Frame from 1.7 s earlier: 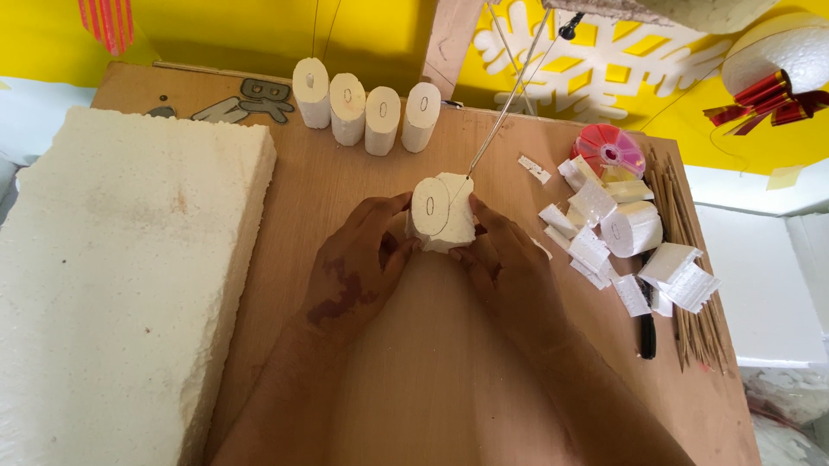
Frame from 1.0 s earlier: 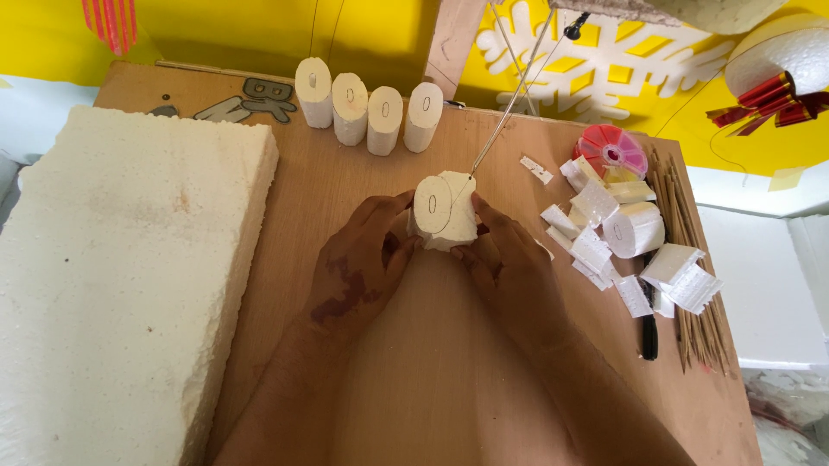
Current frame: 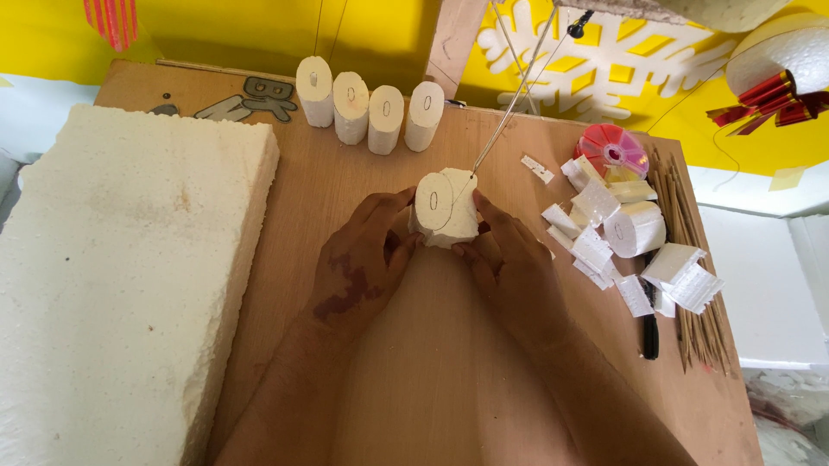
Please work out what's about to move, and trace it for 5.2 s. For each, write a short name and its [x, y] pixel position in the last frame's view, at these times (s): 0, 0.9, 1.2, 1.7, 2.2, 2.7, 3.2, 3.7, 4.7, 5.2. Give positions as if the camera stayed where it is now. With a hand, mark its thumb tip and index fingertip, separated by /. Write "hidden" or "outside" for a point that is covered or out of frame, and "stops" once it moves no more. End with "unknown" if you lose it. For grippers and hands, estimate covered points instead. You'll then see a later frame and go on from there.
left hand: [415, 234]/[414, 193] [414, 233]/[414, 191] [415, 233]/[414, 193] [391, 227]/[405, 192] [413, 241]/[417, 186] [414, 232]/[417, 185] [412, 230]/[414, 184] stops

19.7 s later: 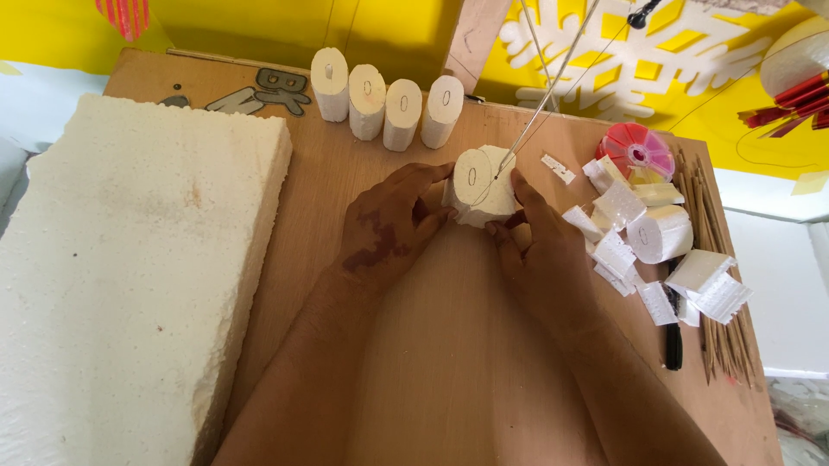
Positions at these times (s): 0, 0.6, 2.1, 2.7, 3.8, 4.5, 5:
irregular white foam block: [497, 189] [498, 189] [522, 173] [676, 170] [685, 276] [645, 290] [645, 284]
left hand: [450, 204]/[449, 170] [449, 204]/[449, 169] [433, 192]/[445, 158] [417, 189]/[431, 177] [426, 205]/[429, 220] [421, 203]/[430, 209] [430, 200]/[463, 162]
right hand: [501, 226]/[520, 176] [502, 227]/[521, 177] [510, 205]/[541, 167] [645, 219]/[720, 177] [666, 326]/[730, 299] [625, 304]/[658, 272] [480, 220]/[482, 156]

